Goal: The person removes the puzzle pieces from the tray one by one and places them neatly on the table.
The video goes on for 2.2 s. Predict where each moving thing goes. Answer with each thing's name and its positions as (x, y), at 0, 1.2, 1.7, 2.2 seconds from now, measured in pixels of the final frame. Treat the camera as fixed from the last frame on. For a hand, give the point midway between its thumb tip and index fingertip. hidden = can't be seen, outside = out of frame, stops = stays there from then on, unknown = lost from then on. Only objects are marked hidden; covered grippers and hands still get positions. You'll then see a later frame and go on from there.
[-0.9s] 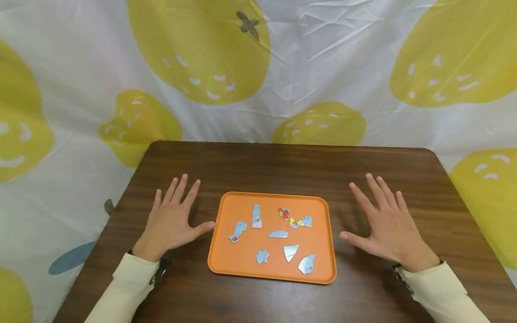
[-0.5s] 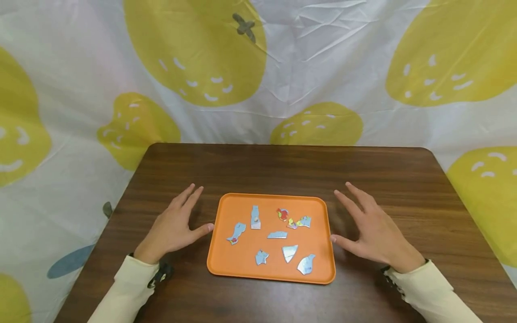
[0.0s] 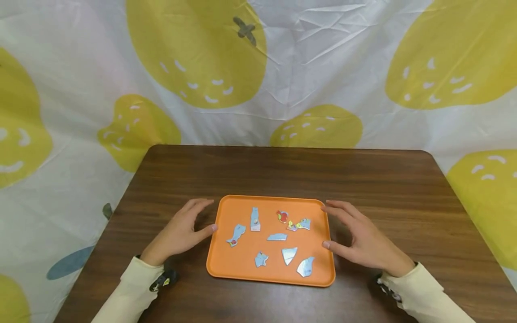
left hand: (221, 210) (226, 222) stops
right hand: (322, 222) (309, 251) (309, 257) (303, 260)

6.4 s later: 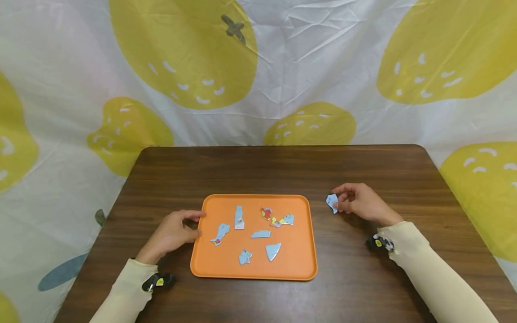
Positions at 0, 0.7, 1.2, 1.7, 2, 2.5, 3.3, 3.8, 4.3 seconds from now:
right hand: (332, 198) (333, 197) (326, 195) (313, 197) (305, 199) (290, 206) (285, 216) (288, 218) (291, 217)

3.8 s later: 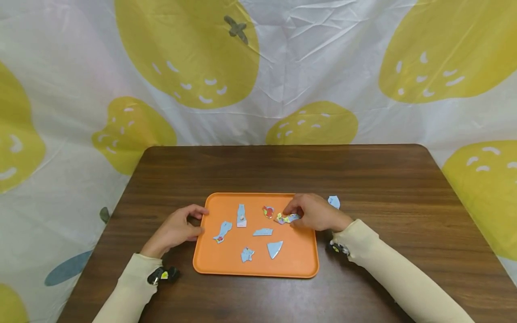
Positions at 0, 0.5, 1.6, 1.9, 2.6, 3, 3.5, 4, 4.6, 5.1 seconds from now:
yellow and blue puzzle piece: (286, 218) (290, 216) (300, 212) (305, 211) (323, 208) (334, 207) (346, 202) (351, 203) stops
right hand: (289, 217) (293, 215) (297, 208) (302, 207) (320, 204) (331, 201) (342, 197) (347, 198) (347, 197) (345, 193)

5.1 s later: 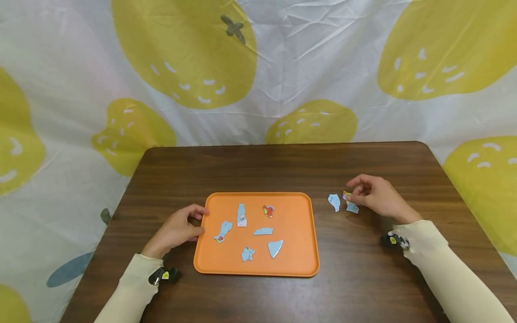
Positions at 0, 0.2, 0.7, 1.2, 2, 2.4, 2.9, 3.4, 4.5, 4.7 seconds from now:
light blue triangular puzzle piece: (275, 248) (275, 248) (275, 248) (275, 248) (275, 248) (275, 248) (275, 248) (276, 248) (282, 241) (283, 237)
right hand: (345, 191) (340, 190) (327, 191) (311, 199) (285, 219) (274, 231) (275, 243) (279, 244) (282, 236) (283, 233)

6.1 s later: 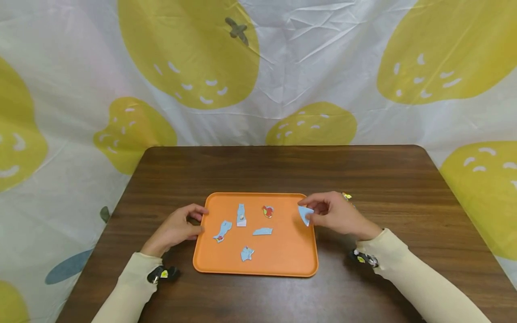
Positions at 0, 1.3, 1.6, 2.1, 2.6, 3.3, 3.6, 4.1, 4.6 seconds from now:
light blue triangular puzzle piece: (305, 214) (348, 197) (357, 199) (366, 205) stops
right hand: (304, 210) (343, 193) (352, 195) (361, 200) (362, 201) (359, 193) (349, 191) (330, 191) (310, 192)

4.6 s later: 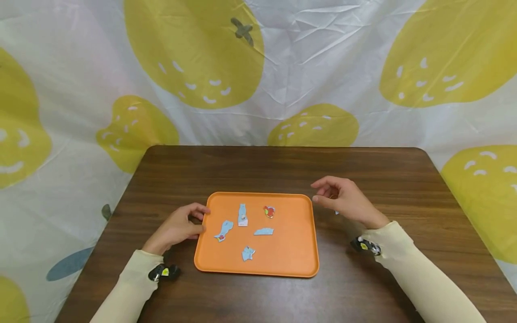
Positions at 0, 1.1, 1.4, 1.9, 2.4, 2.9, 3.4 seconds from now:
small red and yellow puzzle piece: (269, 212) (269, 212) (269, 212) (272, 214) (276, 219) (277, 216) (282, 211)
right hand: (311, 192) (275, 203) (271, 209) (272, 214) (275, 217) (276, 214) (281, 210)

